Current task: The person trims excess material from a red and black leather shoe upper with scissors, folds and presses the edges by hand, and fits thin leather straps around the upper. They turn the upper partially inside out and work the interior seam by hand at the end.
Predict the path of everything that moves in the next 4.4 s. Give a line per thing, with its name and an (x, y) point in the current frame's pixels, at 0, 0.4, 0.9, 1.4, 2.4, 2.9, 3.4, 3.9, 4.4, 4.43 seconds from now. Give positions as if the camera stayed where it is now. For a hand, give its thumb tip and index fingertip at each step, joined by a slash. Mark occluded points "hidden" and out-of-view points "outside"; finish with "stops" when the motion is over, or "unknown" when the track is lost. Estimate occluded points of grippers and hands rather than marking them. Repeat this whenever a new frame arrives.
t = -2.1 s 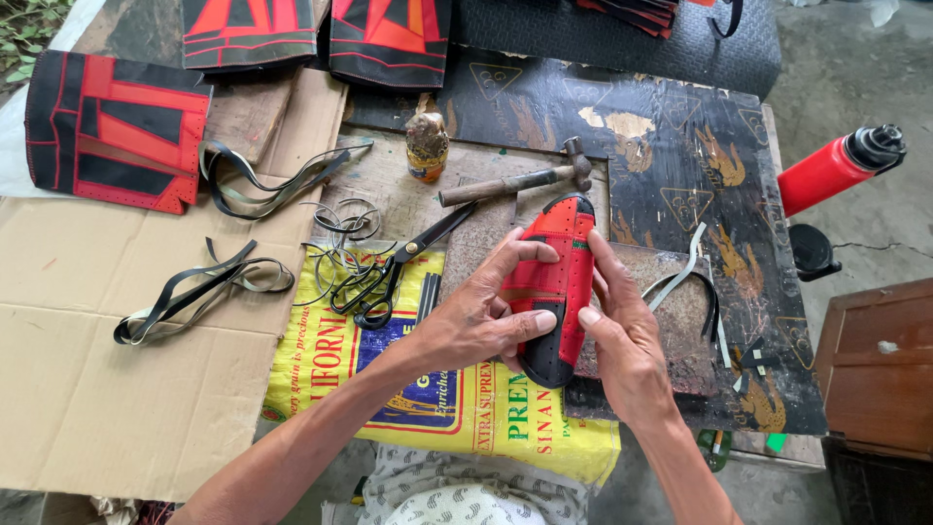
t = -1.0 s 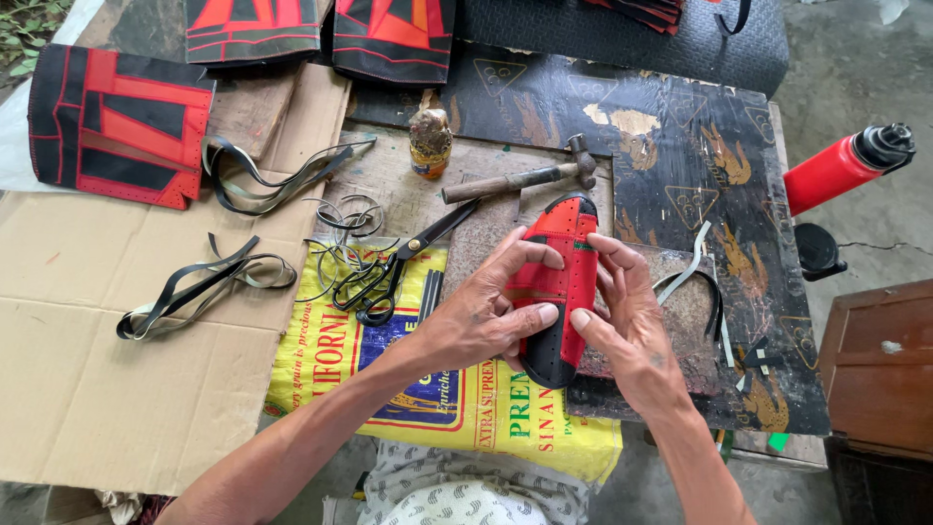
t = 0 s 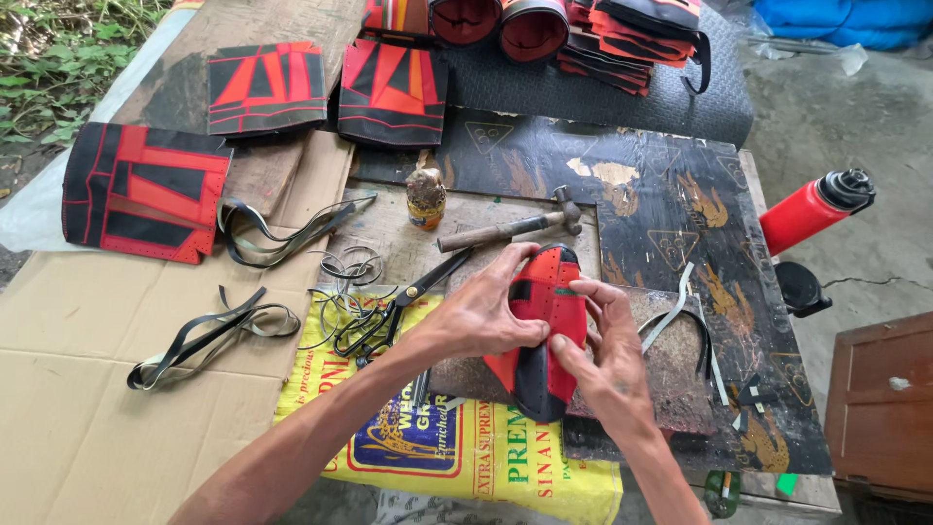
red and black leather shoe upper: (542, 324) (539, 326) (529, 336) (493, 318) (543, 341) (566, 358) (572, 367) (596, 318) (594, 290) (593, 289)
left hand: (549, 335)/(539, 247) (554, 287)/(554, 242) (552, 294)/(559, 244) (479, 245)/(489, 233) (486, 308)/(504, 339) (545, 342)/(539, 295) (518, 354)/(539, 291) (542, 297)/(564, 269) (520, 313)/(518, 275) (516, 311)/(517, 276)
right hand: (555, 341)/(576, 287) (561, 341)/(595, 267) (557, 324)/(577, 269) (556, 367)/(565, 339) (613, 338)/(588, 286) (615, 313)/(601, 286) (618, 338)/(600, 298) (564, 406)/(547, 348) (641, 283)/(635, 260) (643, 282)/(636, 259)

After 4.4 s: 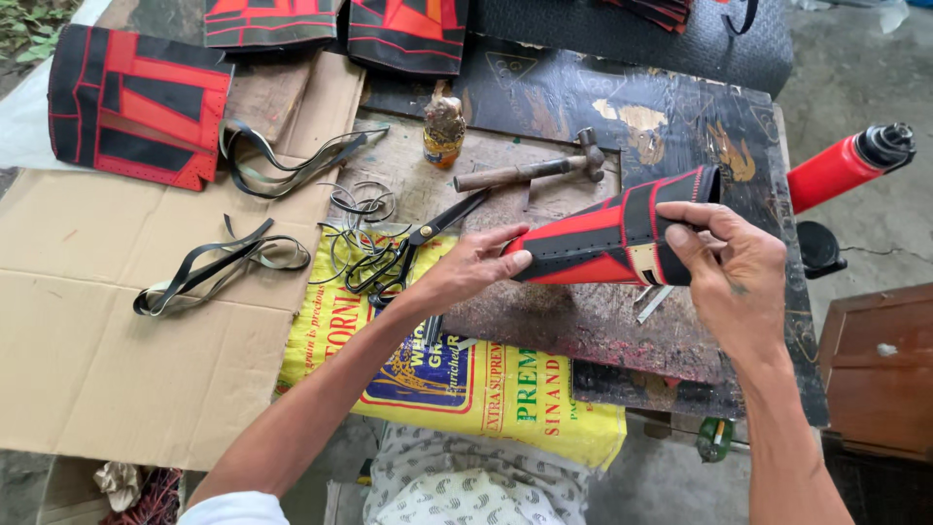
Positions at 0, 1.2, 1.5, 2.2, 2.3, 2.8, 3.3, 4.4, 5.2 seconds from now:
red and black leather shoe upper: (612, 238) (592, 250) (585, 254) (556, 238) stops
thin black and grey leather strap: (208, 268) (208, 268) (208, 268) (248, 265) (243, 264) (255, 262) (234, 244) (193, 21) outside
thin black and grey leather strap: (236, 264) (236, 264) (236, 264) (256, 264) (254, 263) (254, 261) (242, 257) (276, 143) (292, 132)
left hand: (530, 258)/(531, 224) (327, 191)/(333, 184) (266, 188)/(276, 199) (297, 273)/(274, 256) (297, 284)/(275, 259) (274, 291)/(281, 283) (296, 298)/(303, 288) (298, 121)/(313, 91) (301, 120)/(295, 83)
right hand: (668, 231)/(663, 207) (622, 293)/(646, 280) (608, 328)/(630, 306) (473, 289)/(467, 270) (431, 273)/(421, 259) (313, 254)/(301, 245) (294, 239)/(288, 221) outside outside

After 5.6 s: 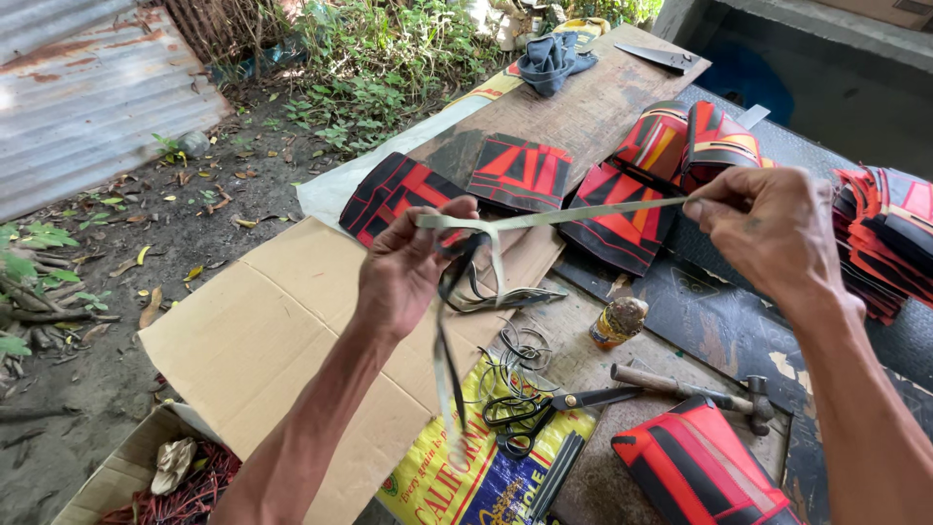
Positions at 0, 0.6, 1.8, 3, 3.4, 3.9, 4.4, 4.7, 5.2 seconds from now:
red and black leather shoe upper: (697, 467) (697, 467) (697, 467) (742, 485) (670, 512) (657, 500) (664, 493) (664, 481) (665, 479)
thin black and grey leather strap: (547, 217) (822, 345) outside (587, 486) outside outside outside outside outside
thin black and grey leather strap: (449, 314) (334, 313) (359, 297) stops
left hand: (423, 232)/(434, 225) (305, 243)/(316, 242) outside (626, 430)/(627, 436) outside outside outside outside outside
right hand: (699, 214)/(698, 205) (667, 423)/(664, 406) outside outside outside outside outside outside outside

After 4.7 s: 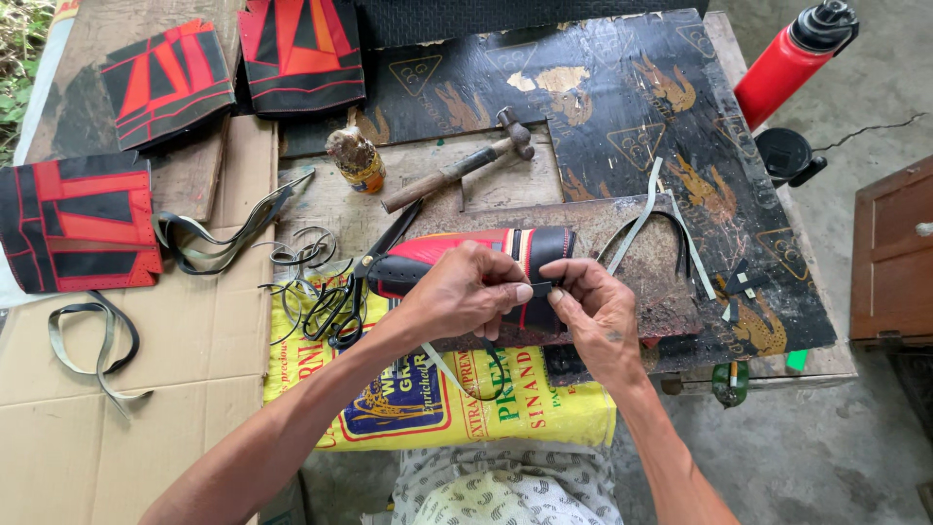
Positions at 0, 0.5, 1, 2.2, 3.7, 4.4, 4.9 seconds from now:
red and black leather shoe upper: (481, 260) (477, 259) (477, 259) (478, 265) (495, 280) (495, 274) (490, 273)
thin black and grey leather strap: (493, 357) (493, 354) (493, 357) (496, 362) (473, 313) (474, 293) (445, 289)
left hand: (528, 291)/(527, 301) (524, 302)/(523, 305) (528, 307)/(521, 313) (531, 313)/(521, 321) (446, 310)/(441, 304) (448, 283)/(444, 280) (408, 288)/(394, 281)
right hand: (551, 292)/(546, 272) (562, 293)/(542, 269) (560, 302)/(543, 277) (556, 314)/(543, 282) (558, 296)/(562, 271) (552, 285)/(555, 267) (553, 289)/(560, 265)

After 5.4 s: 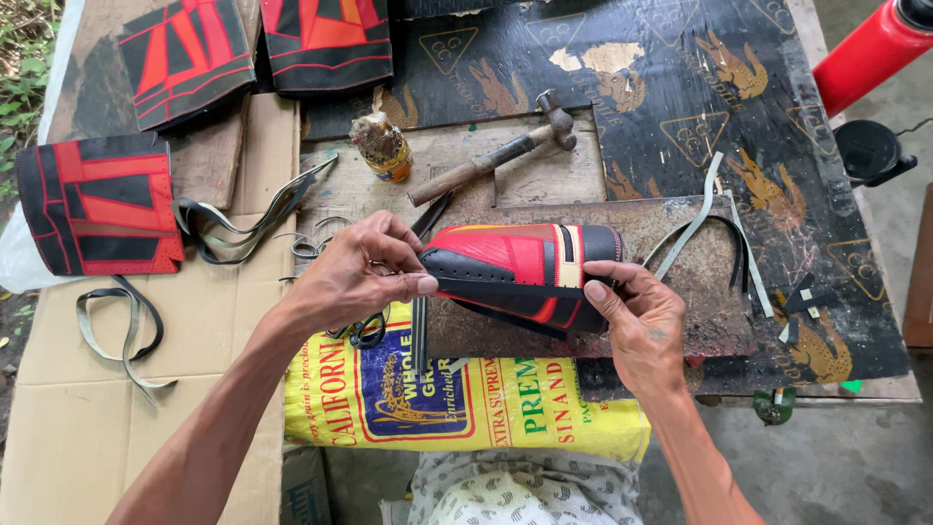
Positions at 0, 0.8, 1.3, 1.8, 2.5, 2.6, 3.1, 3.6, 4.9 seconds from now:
red and black leather shoe upper: (522, 273) (519, 274) (530, 310) (533, 316) (553, 298) (551, 299) (549, 297) (549, 312) (535, 319)
thin black and grey leather strap: (481, 292) (486, 294) (490, 324) (490, 335) (484, 308) (482, 307) (485, 303) (514, 314) (507, 350)
left hand: (430, 292)/(421, 284) (434, 297)/(423, 288) (433, 338)/(425, 337) (437, 347)/(425, 350) (462, 310)/(451, 318) (464, 308)/(452, 319) (462, 301)/(456, 312) (457, 319)/(445, 320) (443, 364)/(424, 363)
right hand: (590, 291)/(593, 269) (570, 292)/(582, 252) (590, 319)/(599, 273) (585, 326)/(597, 281) (488, 315)/(501, 310) (492, 314)/(498, 312) (511, 303)/(517, 306) (742, 333)/(751, 338) (599, 339)/(607, 325)

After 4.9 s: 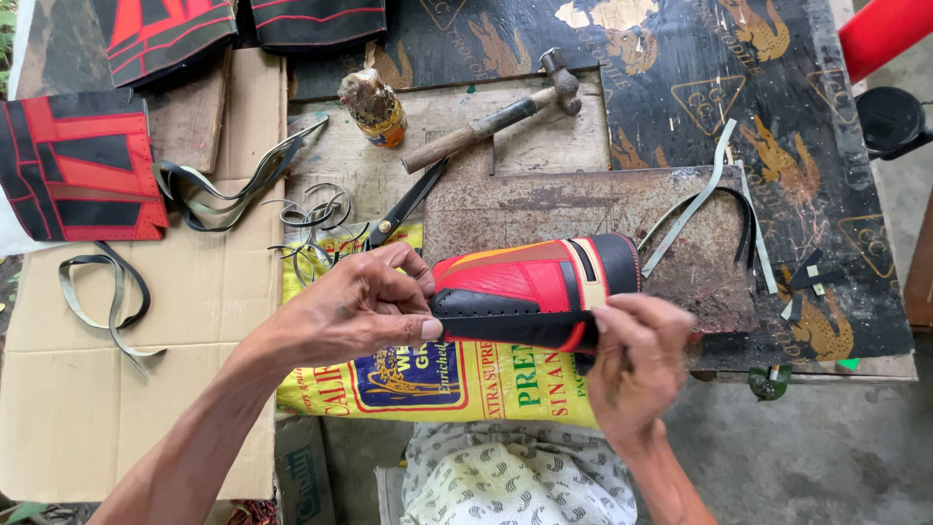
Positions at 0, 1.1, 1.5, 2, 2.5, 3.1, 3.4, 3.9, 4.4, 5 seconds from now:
red and black leather shoe upper: (532, 293) (538, 288) (537, 288) (545, 284) (544, 286) (547, 288) (547, 287) (556, 284) (579, 280) (534, 280)
thin black and grey leather strap: (503, 324) (496, 322) (496, 319) (490, 321) (489, 320) (489, 328) (488, 329) (532, 324) (518, 316) (472, 322)
left hand: (437, 337)/(417, 336) (447, 333)/(441, 327) (452, 327)/(443, 328) (455, 322)/(453, 324) (453, 313)/(455, 314) (448, 338)/(443, 336) (453, 336)/(444, 336) (474, 321)/(475, 322) (483, 310)/(483, 312) (520, 279)/(516, 289)
right hand: (597, 314)/(606, 300) (553, 347)/(553, 305) (525, 350)/(535, 298) (504, 345)/(509, 296) (505, 342)/(509, 295) (507, 349)/(509, 307) (503, 351)/(502, 309) (567, 343)/(600, 280) (495, 344)/(534, 241) (500, 310)/(510, 225)

